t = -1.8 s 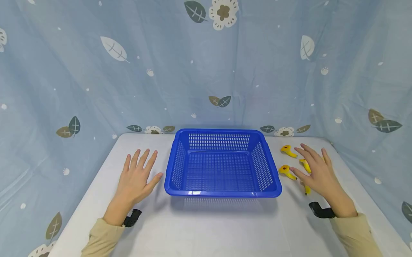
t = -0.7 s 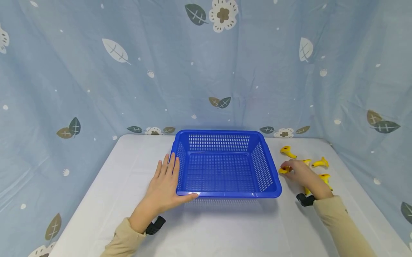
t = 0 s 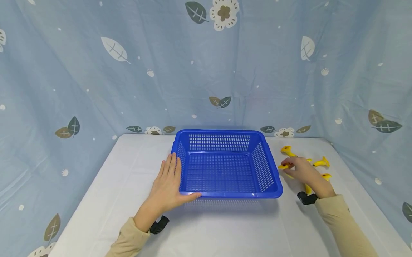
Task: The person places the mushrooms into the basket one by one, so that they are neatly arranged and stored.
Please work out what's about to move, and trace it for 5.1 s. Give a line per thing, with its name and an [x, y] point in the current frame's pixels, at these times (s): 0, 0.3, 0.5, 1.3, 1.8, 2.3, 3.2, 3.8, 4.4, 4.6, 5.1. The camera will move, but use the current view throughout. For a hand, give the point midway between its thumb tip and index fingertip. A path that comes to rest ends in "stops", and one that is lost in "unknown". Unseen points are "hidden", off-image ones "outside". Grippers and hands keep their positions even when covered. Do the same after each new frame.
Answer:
yellow chanterelle mushroom: [286, 169] [287, 167] [289, 163] [285, 141] [272, 134] [253, 127] [217, 133] [203, 138] [199, 154] [199, 157] [200, 160]
right hand: [283, 170] [283, 166] [285, 162] [283, 139] [271, 130] [253, 124] [215, 131] [201, 137] [198, 153] [198, 157] [199, 159]

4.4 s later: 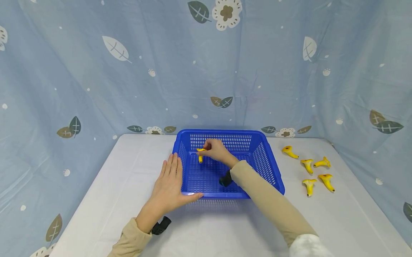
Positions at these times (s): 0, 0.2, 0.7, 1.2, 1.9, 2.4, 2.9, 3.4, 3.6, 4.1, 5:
right hand: [199, 153] [199, 157] [200, 159] [199, 160] [199, 155] [210, 146] [230, 134] [265, 121] [276, 122] [287, 133] [288, 151]

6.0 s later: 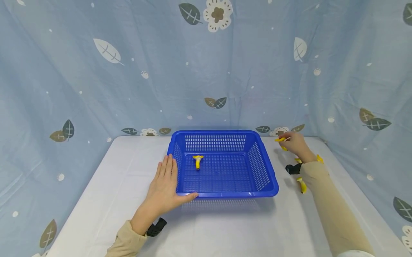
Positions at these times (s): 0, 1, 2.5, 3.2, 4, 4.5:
yellow chanterelle mushroom: [282, 143] [274, 126] [222, 134] [216, 150] [216, 159] [216, 161]
right hand: [280, 142] [272, 124] [220, 133] [214, 150] [213, 159] [213, 159]

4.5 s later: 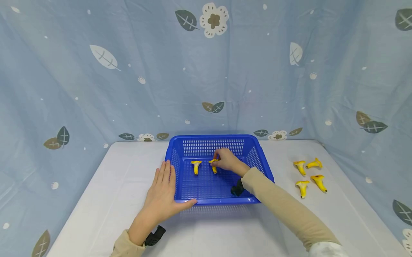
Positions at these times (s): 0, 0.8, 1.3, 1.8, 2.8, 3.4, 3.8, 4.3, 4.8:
right hand: [211, 164] [211, 165] [212, 164] [215, 157] [232, 134] [265, 137] [287, 148] [301, 165] [302, 181]

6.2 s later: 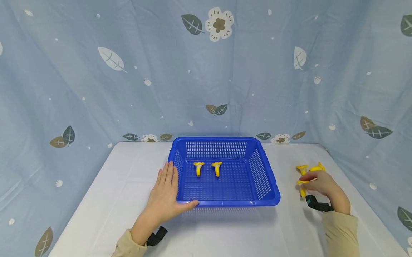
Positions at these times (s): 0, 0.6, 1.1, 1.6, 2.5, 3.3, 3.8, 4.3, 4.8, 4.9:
yellow chanterelle mushroom: [303, 188] [301, 180] [299, 172] [296, 163] [277, 143] [254, 136] [239, 135] [233, 143] [233, 152] [234, 154]
right hand: [302, 185] [300, 178] [296, 170] [295, 159] [276, 138] [251, 133] [236, 133] [229, 141] [229, 151] [229, 153]

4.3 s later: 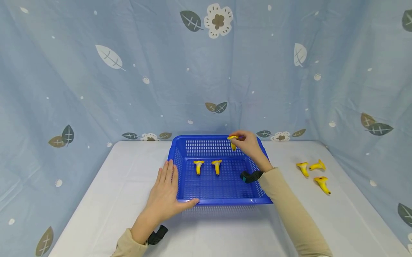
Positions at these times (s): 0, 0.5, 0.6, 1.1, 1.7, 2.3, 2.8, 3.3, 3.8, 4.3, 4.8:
yellow chanterelle mushroom: [233, 141] [233, 151] [234, 152] [234, 161] [233, 165] stops
right hand: [229, 139] [229, 150] [229, 151] [231, 160] [231, 163] [230, 164] [231, 163] [231, 157] [232, 147] [242, 138] [277, 139]

